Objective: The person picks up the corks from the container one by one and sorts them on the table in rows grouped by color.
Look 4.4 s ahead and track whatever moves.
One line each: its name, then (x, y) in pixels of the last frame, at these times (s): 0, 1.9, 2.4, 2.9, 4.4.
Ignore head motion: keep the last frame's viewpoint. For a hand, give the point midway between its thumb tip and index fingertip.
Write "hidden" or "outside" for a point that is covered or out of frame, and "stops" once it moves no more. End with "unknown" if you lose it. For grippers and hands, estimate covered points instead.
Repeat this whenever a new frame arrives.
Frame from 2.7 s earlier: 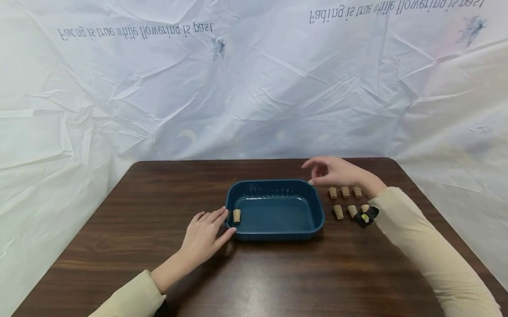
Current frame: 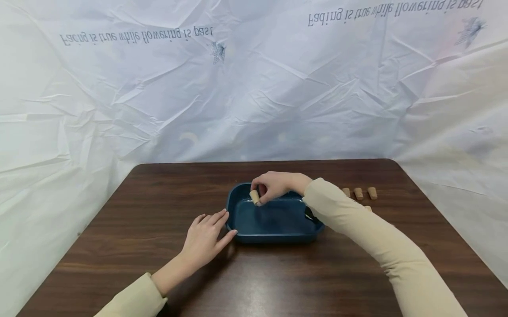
light tan cork: (255, 196) (373, 209) (380, 212) stops
right hand: (256, 200) (377, 212) (386, 214) stops

